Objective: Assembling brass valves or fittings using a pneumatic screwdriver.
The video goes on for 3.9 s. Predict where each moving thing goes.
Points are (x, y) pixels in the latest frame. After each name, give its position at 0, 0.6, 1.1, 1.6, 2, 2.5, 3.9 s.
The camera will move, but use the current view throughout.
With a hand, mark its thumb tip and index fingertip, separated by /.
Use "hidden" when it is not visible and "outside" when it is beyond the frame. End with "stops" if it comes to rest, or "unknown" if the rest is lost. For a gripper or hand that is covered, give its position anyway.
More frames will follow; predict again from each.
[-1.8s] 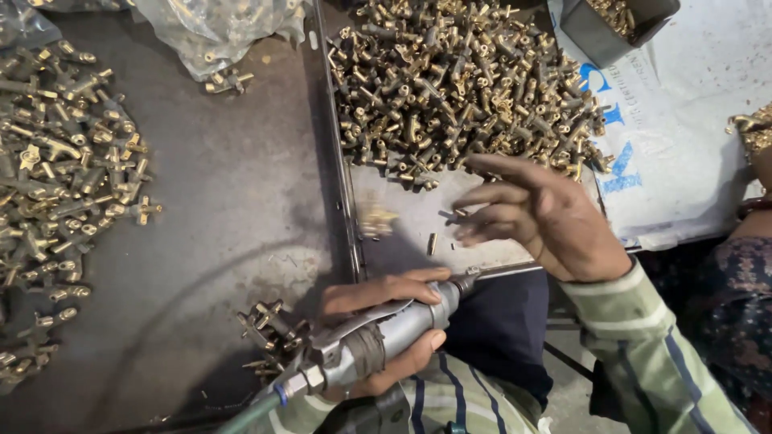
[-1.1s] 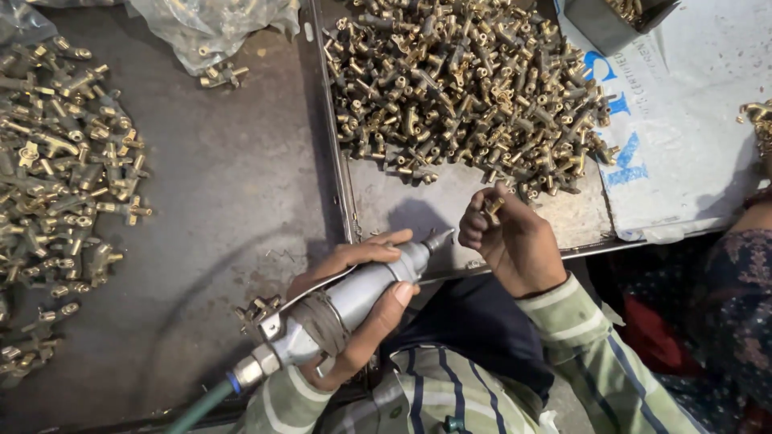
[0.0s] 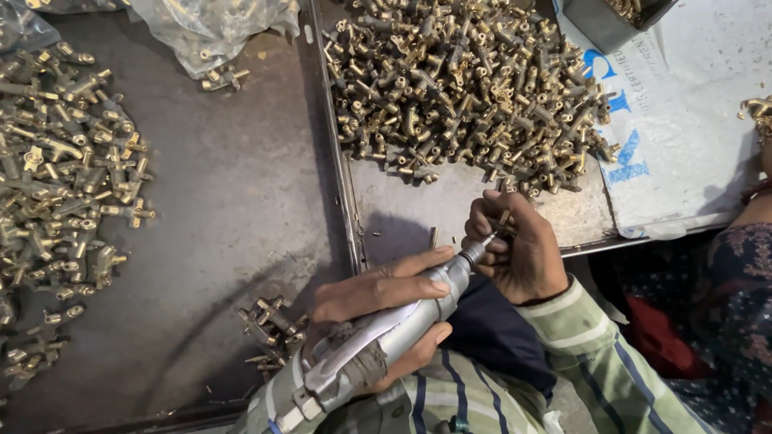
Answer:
silver pneumatic screwdriver: (384, 334) (374, 331) (353, 329) (349, 312) (376, 323) (368, 319) (375, 319)
brass valve: (417, 175) (417, 175) (431, 180) (491, 208) (500, 224) (502, 231) (156, 268)
left hand: (440, 328)/(437, 284) (429, 327)/(430, 285) (409, 325)/(391, 285) (408, 299)/(399, 255) (440, 312)/(429, 267) (434, 307)/(427, 265) (440, 306)/(432, 259)
right hand: (496, 191)/(492, 231) (462, 215)/(486, 236) (416, 177)/(429, 172) (502, 188)/(478, 201) (499, 195)/(488, 230) (498, 202)/(493, 235) (509, 192)/(495, 227)

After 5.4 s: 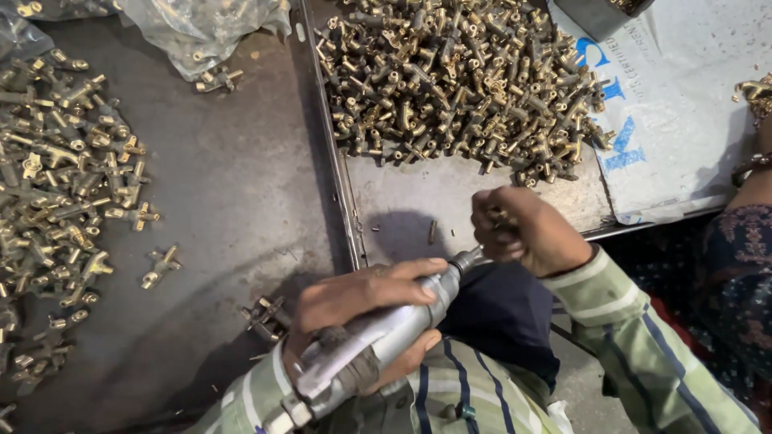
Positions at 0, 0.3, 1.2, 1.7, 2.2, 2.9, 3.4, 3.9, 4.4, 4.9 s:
silver pneumatic screwdriver: (376, 338) (377, 333) (354, 294) (347, 270) (354, 280) (357, 299) (371, 307) (373, 319) (351, 278) (354, 270)
brass valve: hidden hidden hidden hidden hidden (538, 191) (506, 217) (502, 227) (508, 231) (509, 232)
left hand: (431, 334)/(427, 293) (437, 323)/(412, 273) (400, 277)/(397, 242) (369, 254)/(389, 236) (393, 262)/(395, 237) (412, 292)/(406, 266) (439, 289)/(428, 248) (438, 306)/(430, 263) (384, 260)/(392, 234) (376, 251)/(397, 233)
right hand: (489, 197)/(498, 228) (495, 191)/(490, 228) (517, 184)/(498, 228) (509, 196)/(491, 230) (494, 193)/(487, 232) (510, 218)/(510, 204) (511, 185)/(493, 218) (499, 194)/(490, 231) (512, 193)/(495, 231) (515, 193)/(494, 232)

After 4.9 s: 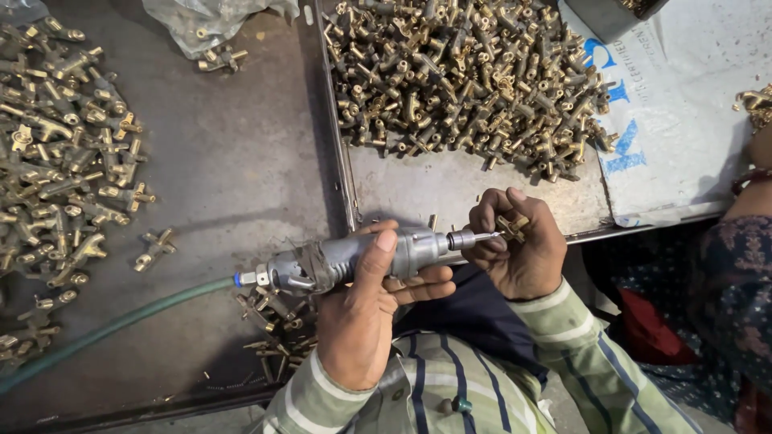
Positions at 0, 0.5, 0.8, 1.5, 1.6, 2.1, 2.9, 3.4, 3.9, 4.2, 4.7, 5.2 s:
silver pneumatic screwdriver: (356, 259) (354, 262) (353, 272) (370, 280) (375, 290) (335, 300) (334, 308) (370, 313) (352, 309) (365, 300) (357, 304) (336, 305)
brass valve: (511, 228) (509, 227) (508, 226) (425, 191) (290, 156) hidden hidden hidden hidden hidden hidden hidden
brass valve: hidden hidden hidden hidden hidden (418, 197) (479, 204) (499, 219) (497, 229) (475, 206) hidden hidden
brass valve: hidden hidden hidden hidden hidden hidden (420, 145) (420, 145) (420, 145) (420, 145) (420, 146) (494, 206)
left hand: (380, 241)/(400, 224) (384, 243)/(396, 222) (395, 253)/(399, 227) (411, 275)/(413, 249) (421, 286)/(423, 264) (388, 294)/(386, 267) (401, 282)/(389, 245) (440, 297)/(427, 254) (418, 292)/(410, 249) (424, 290)/(419, 254) (411, 299)/(403, 267) (402, 283)/(393, 242)
right hand: (520, 189)/(496, 228) (516, 189)/(495, 228) (516, 194)/(498, 227) (484, 184)/(440, 161) (443, 158)/(429, 160) (404, 197)/(405, 183) (494, 179)/(469, 199) (496, 187)/(489, 223) (496, 196)/(489, 229) (455, 204)/(455, 203) (422, 164)/(426, 154) (505, 174)/(478, 198)

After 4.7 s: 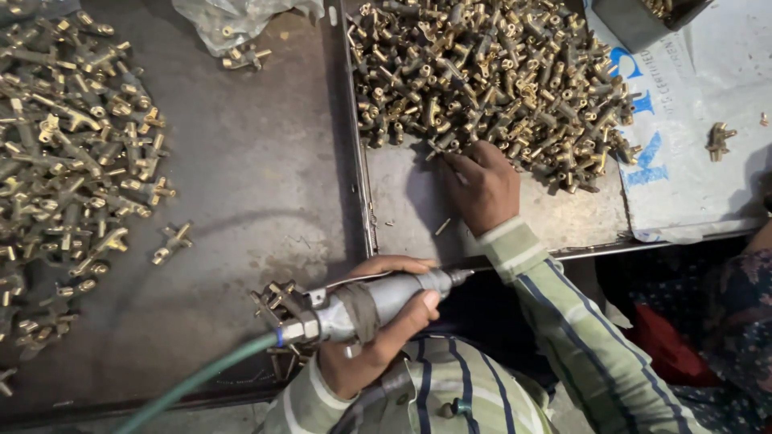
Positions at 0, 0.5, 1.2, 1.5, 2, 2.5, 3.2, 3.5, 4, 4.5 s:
silver pneumatic screwdriver: (374, 305) (356, 305) (377, 311) (375, 309) (375, 301) (385, 323) (378, 318) (373, 304) (393, 309) (380, 304)
brass valve: (442, 148) (516, 213) (523, 227) (521, 228) (523, 230) (524, 223) (523, 232) (521, 234) (234, 202) hidden
left hand: (429, 303)/(422, 271) (422, 287)/(415, 245) (446, 301)/(437, 253) (447, 305)/(440, 254) (436, 295)/(434, 255) (451, 310)/(436, 262) (445, 301)/(432, 256) (441, 291)/(432, 250) (458, 310)/(456, 276) (439, 305)/(439, 275)
right hand: (442, 167)/(447, 157) (528, 181)/(500, 204) (527, 188)/(511, 227) (519, 189)/(506, 233) (526, 197)/(513, 231) (523, 190)/(512, 226) (519, 202)/(513, 234) (517, 205)/(513, 236) (472, 162)/(476, 147) (645, 79)/(636, 67)

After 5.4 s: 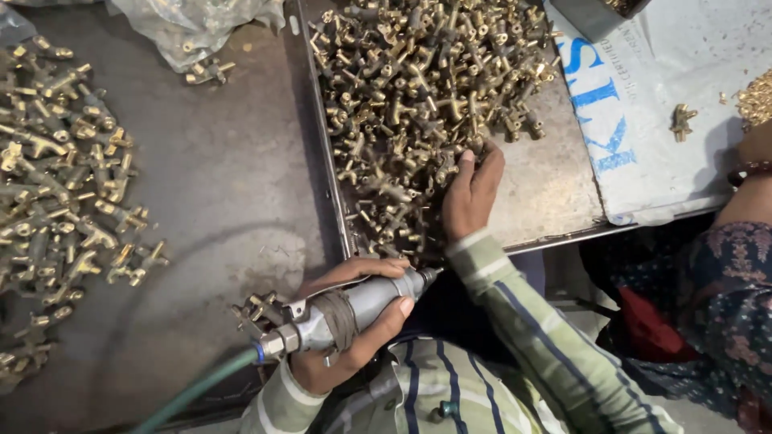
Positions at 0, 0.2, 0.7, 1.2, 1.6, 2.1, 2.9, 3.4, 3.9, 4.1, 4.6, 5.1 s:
silver pneumatic screwdriver: (350, 313) (340, 317) (326, 307) (353, 329) (372, 339) (361, 336) (357, 336) (336, 334) (330, 313) (349, 319) (362, 331) (344, 314)
brass valve: hidden hidden (541, 160) (491, 226) (494, 233) (490, 232) hidden hidden hidden hidden hidden hidden
brass valve: hidden hidden hidden hidden hidden hidden hidden (455, 179) (488, 199) (494, 217) (495, 230) (496, 236)
left hand: (404, 305)/(401, 277) (398, 307)/(384, 278) (388, 285)/(381, 259) (427, 307)/(420, 266) (441, 322)/(424, 265) (425, 327)/(419, 286) (419, 333)/(400, 291) (398, 329)/(379, 288) (395, 293)/(384, 259) (420, 299)/(405, 260) (432, 312)/(416, 270) (405, 296)/(399, 256)
right hand: (471, 154)/(481, 143) (513, 143)/(516, 134) (551, 162)/(544, 145) (504, 198)/(480, 226) (494, 201)/(482, 238) (481, 203)/(482, 239) (450, 183)/(467, 178) (460, 183)/(465, 172) (505, 176)/(476, 191) (504, 182)/(474, 214) (498, 189)/(485, 234) (498, 202)/(486, 237)

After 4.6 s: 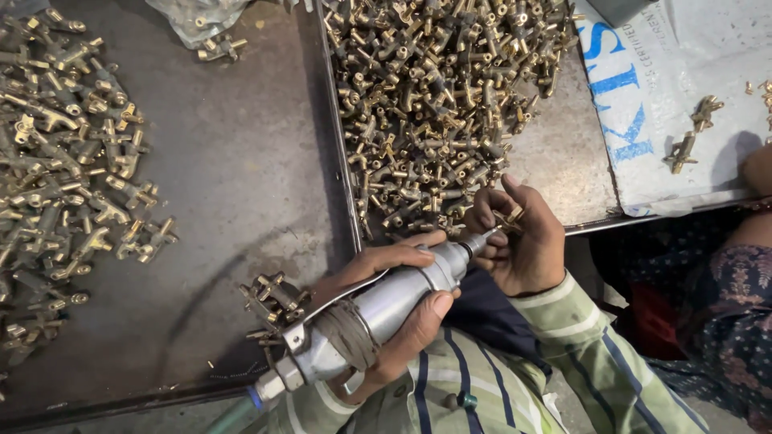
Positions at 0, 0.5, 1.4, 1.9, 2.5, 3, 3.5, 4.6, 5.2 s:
silver pneumatic screwdriver: (372, 313) (353, 297) (388, 321) (347, 294) (382, 318) (405, 339) (377, 328) (357, 322) (333, 304)
brass valve: hidden hidden hidden (514, 193) (512, 216) (509, 216) (501, 219) (670, 129) (670, 129)
left hand: (443, 297)/(428, 254) (415, 281)/(410, 241) (445, 326)/(441, 294) (409, 283)/(403, 246) (452, 303)/(437, 250) (454, 331)/(458, 296) (441, 310)/(433, 276) (420, 317)/(394, 276) (400, 284)/(390, 247)
right hand: (513, 177)/(497, 222) (511, 191)/(498, 226) (465, 246)/(457, 222) (539, 181)/(513, 174) (518, 183)/(503, 220) (501, 178)/(501, 225) (498, 190)/(494, 223) (541, 190)/(549, 188) (509, 200)/(500, 185)

